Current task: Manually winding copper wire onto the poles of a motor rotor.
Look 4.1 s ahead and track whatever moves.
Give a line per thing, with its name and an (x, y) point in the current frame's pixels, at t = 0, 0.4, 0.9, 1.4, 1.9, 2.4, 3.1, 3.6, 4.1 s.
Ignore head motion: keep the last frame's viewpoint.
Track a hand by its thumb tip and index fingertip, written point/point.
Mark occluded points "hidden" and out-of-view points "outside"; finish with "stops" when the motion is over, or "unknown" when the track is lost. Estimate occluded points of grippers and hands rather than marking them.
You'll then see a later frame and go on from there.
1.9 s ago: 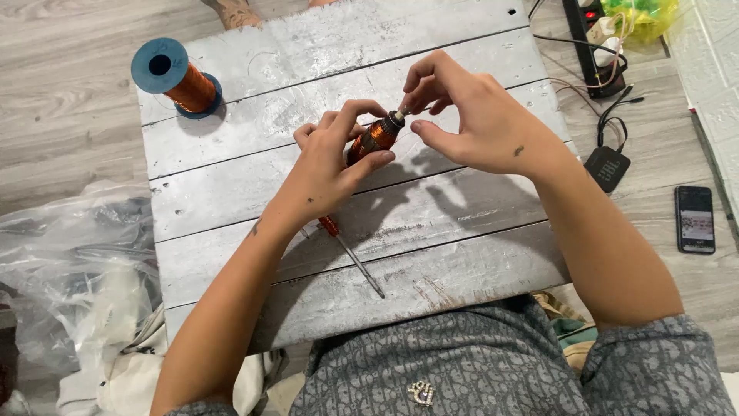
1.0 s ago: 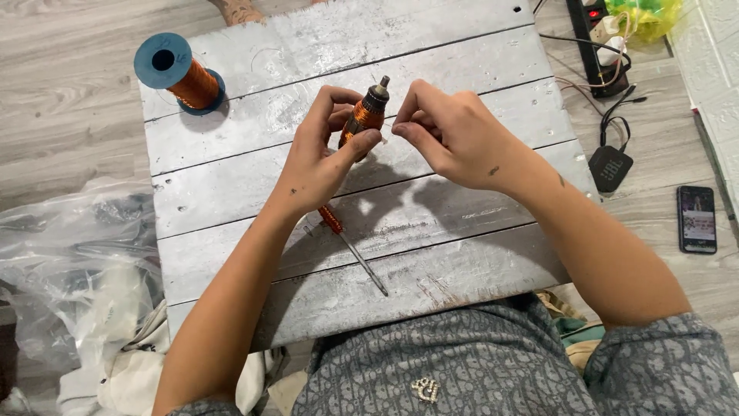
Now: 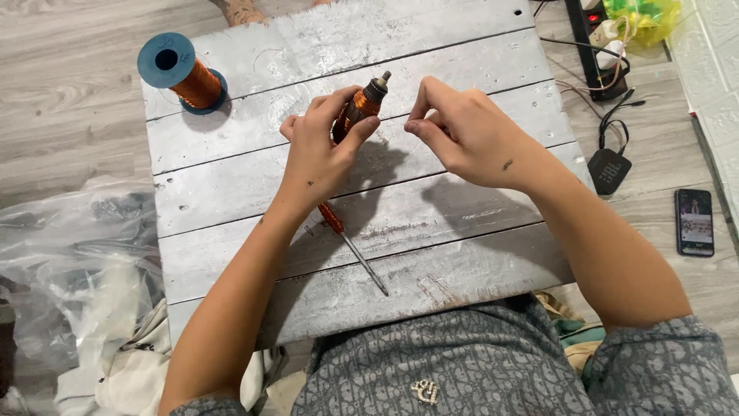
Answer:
copper-wound motor rotor: (358, 112) (358, 110) (365, 115) (356, 110) (338, 84) (335, 80) (262, 77) (172, 88) (155, 86)
screwdriver wrapped in copper wire: (352, 246) (352, 246) (352, 246) (352, 246) (347, 249) (357, 241) (368, 239) (400, 219) (432, 178)
thin copper wire strand: (403, 119) (407, 118) hidden hidden hidden hidden (364, 136) (416, 80) (479, 53)
left hand: (380, 121)/(368, 93) (380, 111)/(363, 83) (376, 122)/(368, 92) (372, 117)/(360, 95) (344, 72)/(358, 79) (336, 67)/(353, 72) (244, 71)/(261, 45) (169, 94)/(159, 61) (122, 88)/(133, 60)
right hand: (411, 129)/(422, 128) (426, 124)/(418, 130) (414, 129)/(408, 105) (449, 86)/(432, 73) (402, 128)/(395, 105) (382, 155)/(360, 86) (379, 136)/(370, 141) (449, 64)/(439, 72) (514, 39)/(499, 32)

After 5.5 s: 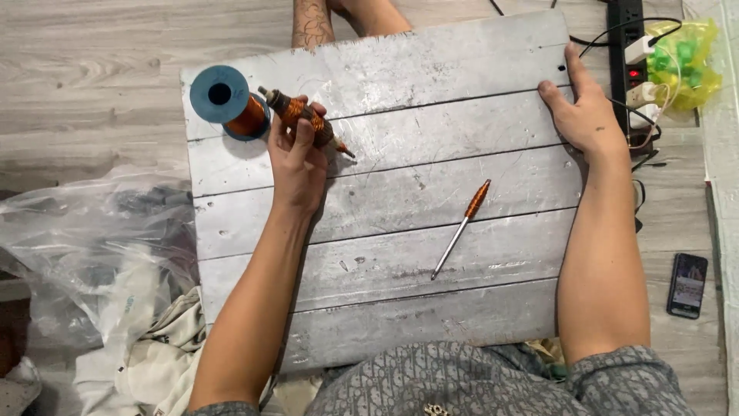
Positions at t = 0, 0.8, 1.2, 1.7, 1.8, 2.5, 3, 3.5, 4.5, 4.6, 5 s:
copper-wound motor rotor: (305, 121) (310, 131) (305, 134) (292, 134) (291, 132) (301, 135) (312, 140) (315, 146) (308, 133) (305, 131) (296, 127)
thin copper wire strand: hidden (506, 127) hidden hidden hidden hidden hidden hidden (368, 188) (370, 189) (381, 169)
left hand: (306, 123)/(303, 97) (314, 139)/(305, 104) (292, 142)/(294, 106) (272, 139)/(277, 106) (283, 139)/(278, 108) (294, 137)/(291, 109) (319, 147)/(304, 115) (314, 154)/(309, 113) (288, 134)/(295, 106) (285, 131)/(292, 105) (270, 123)/(280, 103)
right hand: (545, 90)/(568, 49) (381, 157)/(392, 87) (393, 151)/(363, 123) (388, 191)/(373, 198) (383, 216)/(381, 229) (396, 204)/(403, 89) (391, 165)/(372, 100) (396, 149)/(370, 132) (376, 185)/(371, 191) (379, 184)/(371, 190) (394, 168)/(385, 174)

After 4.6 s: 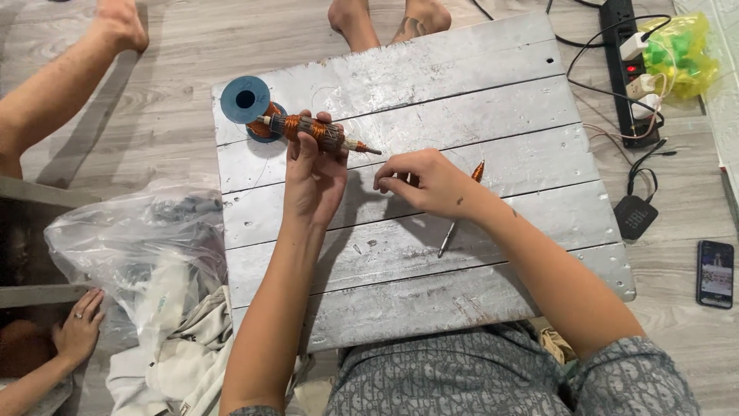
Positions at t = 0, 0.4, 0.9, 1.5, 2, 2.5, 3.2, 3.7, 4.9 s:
copper-wound motor rotor: (316, 134) (309, 131) (307, 131) (307, 130) (290, 124) (246, 91) (342, 160) (344, 161) (358, 170)
thin copper wire strand: (375, 183) (386, 166) (390, 157) (392, 160) (398, 149) (395, 95) hidden hidden hidden
left hand: (299, 134)/(305, 112) (285, 128)/(295, 111) (285, 129)/(292, 112) (285, 129)/(293, 111) (264, 128)/(270, 99) (274, 112)/(226, 49) (330, 158)/(329, 142) (334, 160)/(334, 145) (374, 177)/(353, 157)
right hand: (385, 180)/(378, 186) (399, 166)/(391, 172) (416, 158)/(399, 160) (412, 165)/(400, 166) (415, 152)/(406, 152) (428, 97)/(419, 94) (393, 188)/(390, 171) (387, 181)/(390, 172) (366, 182)/(373, 154)

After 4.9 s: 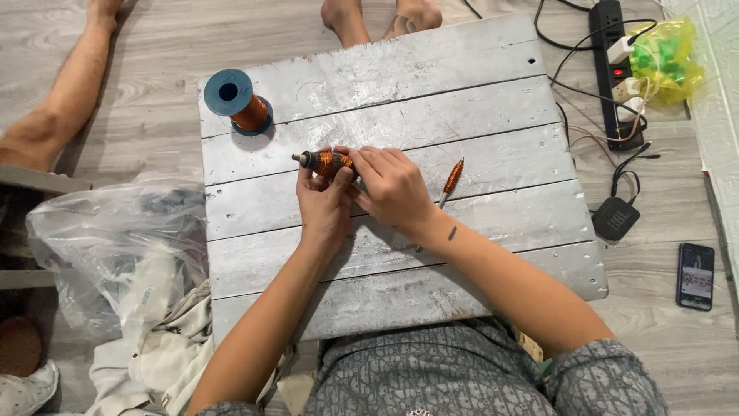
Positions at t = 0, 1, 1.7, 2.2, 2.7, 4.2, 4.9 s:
copper-wound motor rotor: (334, 165) (337, 177) (337, 179) (336, 184) stops
left hand: (350, 173)/(330, 152) (123, 409)/(128, 372) (288, 215)/(295, 190) (336, 196)/(338, 167) (337, 199)/(342, 172) stops
right hand: (342, 178)/(348, 150) (342, 187)/(344, 162) (345, 186)/(338, 162) (356, 193)/(348, 167) (375, 182)/(371, 170) (409, 168)/(415, 161) (414, 163)/(414, 153)

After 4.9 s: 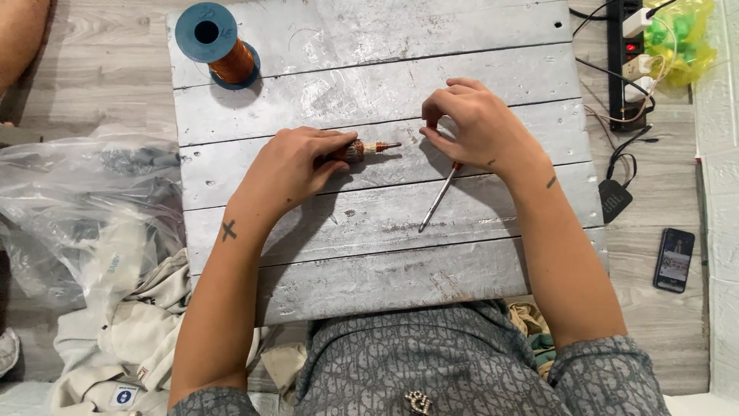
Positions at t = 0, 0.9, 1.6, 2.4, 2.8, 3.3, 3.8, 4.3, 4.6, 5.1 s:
thin copper wire strand: (418, 129) (398, 127) (408, 122) (492, 83) (470, 88) (464, 87) (462, 92) (448, 105) (443, 107) (437, 114)
left hand: (345, 167)/(354, 138) (342, 171)/(358, 135) (344, 170)/(360, 139) (340, 171)/(356, 140) (340, 173)/(355, 139) (360, 164)/(362, 129) (414, 136)/(412, 117) (415, 132)/(412, 130) stops
right hand: (429, 131)/(431, 119) (414, 132)/(403, 126) (418, 126)/(416, 121) (515, 53)/(512, 51) (493, 65)/(492, 61) (488, 67)/(488, 65) (485, 71)/(485, 65) (473, 94)/(470, 88) (462, 100)/(464, 92) (456, 109)/(473, 106)

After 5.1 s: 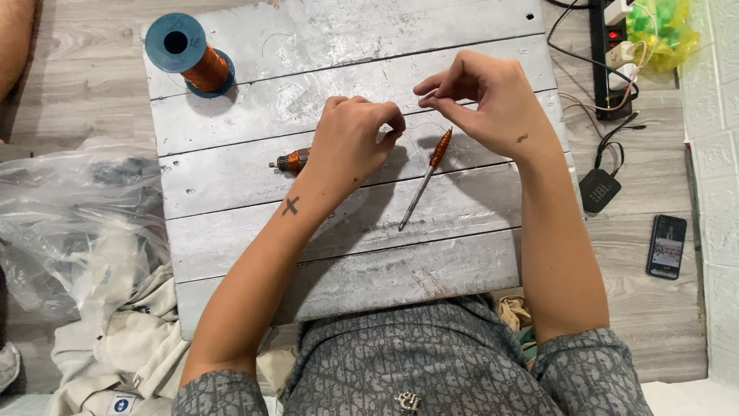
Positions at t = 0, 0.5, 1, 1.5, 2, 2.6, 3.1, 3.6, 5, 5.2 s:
thin copper wire strand: (417, 113) (419, 117) (430, 128) (431, 130) (433, 118) (422, 113) (430, 116) (422, 125) (422, 127) (420, 122)
left hand: (393, 133)/(398, 132) (397, 132)/(400, 127) (416, 151)/(416, 134) (412, 133)/(411, 132) (420, 143)/(421, 137) (396, 115)/(408, 109) (404, 133)/(423, 122) (380, 158)/(382, 153) (407, 131)/(405, 128) (402, 119)/(401, 117)
right hand: (433, 107)/(448, 103) (432, 112)/(439, 102) (444, 124)/(448, 116) (446, 138)/(444, 103) (445, 113)/(442, 111) (448, 129)/(439, 125) (441, 126)/(440, 122) (440, 126)/(439, 122) (441, 130)/(438, 126) (442, 136)/(439, 134)

